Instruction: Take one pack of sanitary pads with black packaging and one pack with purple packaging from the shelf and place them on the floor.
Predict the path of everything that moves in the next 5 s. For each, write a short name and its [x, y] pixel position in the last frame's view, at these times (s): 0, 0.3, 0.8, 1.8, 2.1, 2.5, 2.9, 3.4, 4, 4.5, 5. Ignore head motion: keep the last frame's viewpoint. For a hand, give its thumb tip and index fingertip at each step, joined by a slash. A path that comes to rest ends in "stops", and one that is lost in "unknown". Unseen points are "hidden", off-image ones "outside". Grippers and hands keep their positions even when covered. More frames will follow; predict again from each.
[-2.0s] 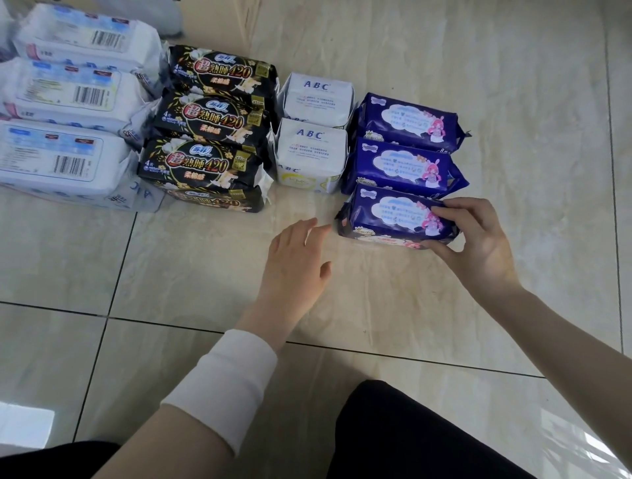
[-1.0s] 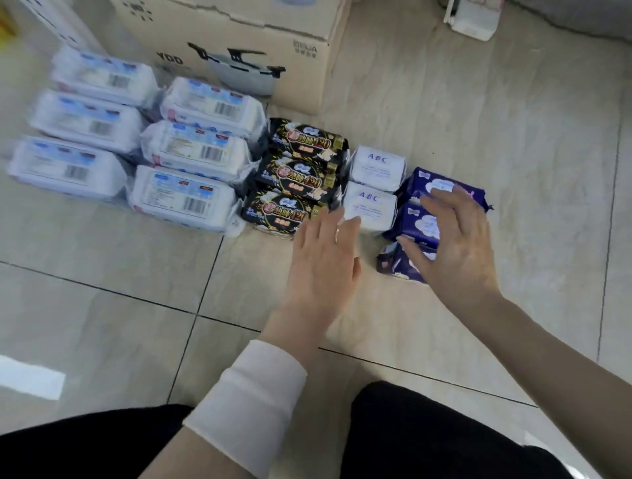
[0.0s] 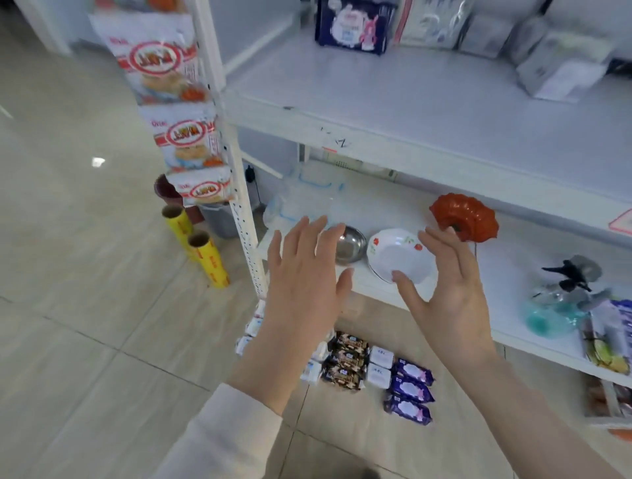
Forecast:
purple sanitary pad pack: [354, 27] [354, 27] [354, 27] [354, 22] [354, 20] [367, 20] [376, 21] [382, 23] [414, 52] [453, 91] [621, 252]
black sanitary pad pack: hidden outside outside outside outside [347, 5] [348, 7] [344, 0] outside [323, 23] [366, 109]
left hand: [342, 273]/[334, 231] [348, 193]/[340, 151] [342, 77]/[326, 46] outside outside outside/[324, 4] [340, 1]/[332, 4] outside outside [300, 12]/[303, 22] [326, 109]/[337, 106]
right hand: [399, 267]/[420, 237] [412, 170]/[443, 136] [414, 61]/[441, 37] [365, 27]/[389, 13] [367, 24]/[383, 11] [379, 30]/[390, 20] [391, 35]/[399, 24] [400, 41]/[406, 28] [434, 69]/[443, 55] [487, 103]/[490, 96] outside/[619, 233]

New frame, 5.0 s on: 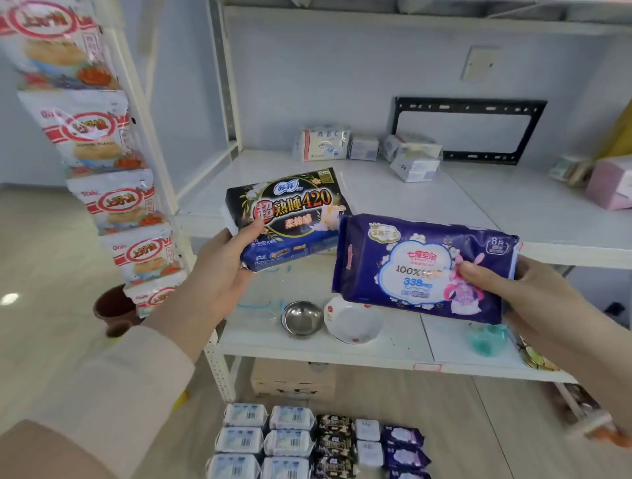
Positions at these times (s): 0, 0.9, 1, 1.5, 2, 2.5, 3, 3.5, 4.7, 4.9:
purple sanitary pad pack: [427, 269] outside outside outside outside outside outside outside stops
black sanitary pad pack: [290, 217] [390, 470] [391, 474] outside outside outside outside outside outside outside
left hand: [265, 221]/[272, 218] [357, 478]/[361, 466] outside/[361, 453] outside/[352, 469] outside outside outside outside outside outside
right hand: [472, 289]/[447, 260] outside outside outside outside outside outside outside outside outside

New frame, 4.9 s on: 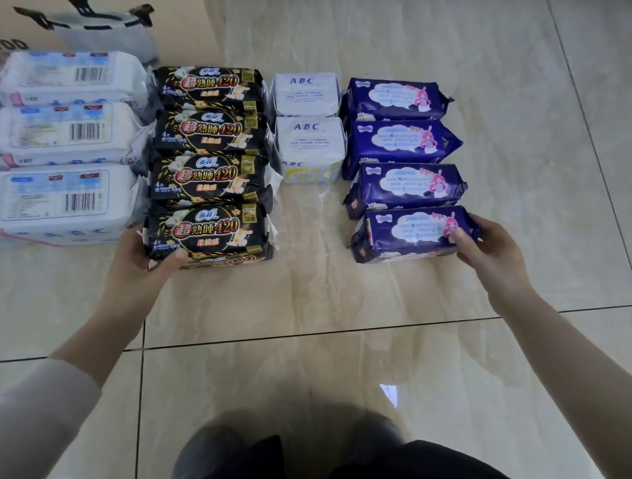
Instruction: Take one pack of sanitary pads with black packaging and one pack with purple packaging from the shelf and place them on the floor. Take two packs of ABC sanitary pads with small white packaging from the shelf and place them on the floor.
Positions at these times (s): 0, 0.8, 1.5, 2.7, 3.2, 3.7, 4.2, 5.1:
purple sanitary pad pack: [415, 233] [413, 234] [414, 232] [543, 172] [543, 172] [543, 172] [543, 172] hidden
black sanitary pad pack: [208, 233] [212, 229] [211, 227] [157, 177] [157, 177] [157, 177] [157, 177] hidden
left hand: [184, 247]/[170, 224] [188, 222]/[177, 209] [169, 239]/[175, 233] unknown
right hand: [446, 225]/[461, 214] [440, 223]/[455, 216] [449, 220]/[497, 214] unknown

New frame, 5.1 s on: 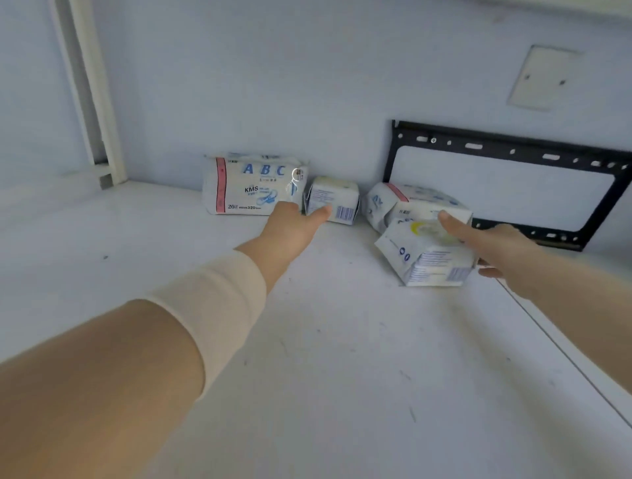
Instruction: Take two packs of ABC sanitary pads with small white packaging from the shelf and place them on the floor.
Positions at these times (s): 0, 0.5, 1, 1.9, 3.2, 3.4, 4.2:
small white and yellow ABC pack: [333, 201] [337, 199] [340, 200] [333, 199] [326, 253] [312, 410] hidden
small white and yellow ABC pack: [427, 253] [422, 253] [421, 254] [426, 254] [512, 278] outside hidden
left hand: [328, 201]/[300, 205] [334, 184]/[314, 199] [348, 183]/[309, 203] [362, 201]/[308, 197] [320, 249]/[331, 234] [311, 462]/[320, 349] unknown
right hand: [436, 212]/[452, 240] [421, 228]/[426, 238] [417, 229]/[423, 243] [420, 240]/[424, 244] [536, 270]/[497, 264] outside unknown

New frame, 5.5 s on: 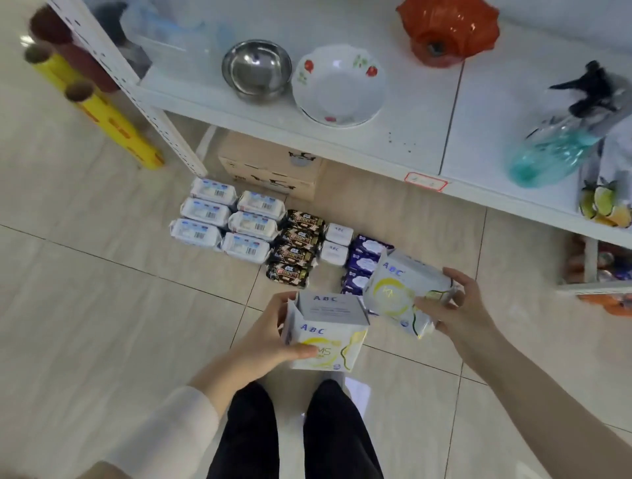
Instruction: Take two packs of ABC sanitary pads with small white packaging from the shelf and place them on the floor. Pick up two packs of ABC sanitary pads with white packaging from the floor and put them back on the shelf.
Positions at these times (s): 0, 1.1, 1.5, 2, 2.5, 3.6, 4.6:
small white and yellow ABC pack: [327, 331] [314, 301] [315, 302] [318, 301] [319, 301] [320, 295] hidden
small white and yellow ABC pack: [408, 292] [328, 269] [325, 270] [327, 273] [327, 276] [327, 273] hidden
left hand: [317, 352]/[307, 300] [313, 313]/[308, 292] [314, 312]/[310, 291] [314, 309]/[312, 288] [318, 310]/[304, 299] [316, 294]/[311, 294] [343, 228]/[327, 214]
right hand: [411, 301]/[438, 268] [330, 279]/[339, 257] [327, 279]/[337, 258] [330, 286]/[339, 263] [333, 284]/[336, 268] [332, 280]/[339, 267] [397, 222]/[413, 195]

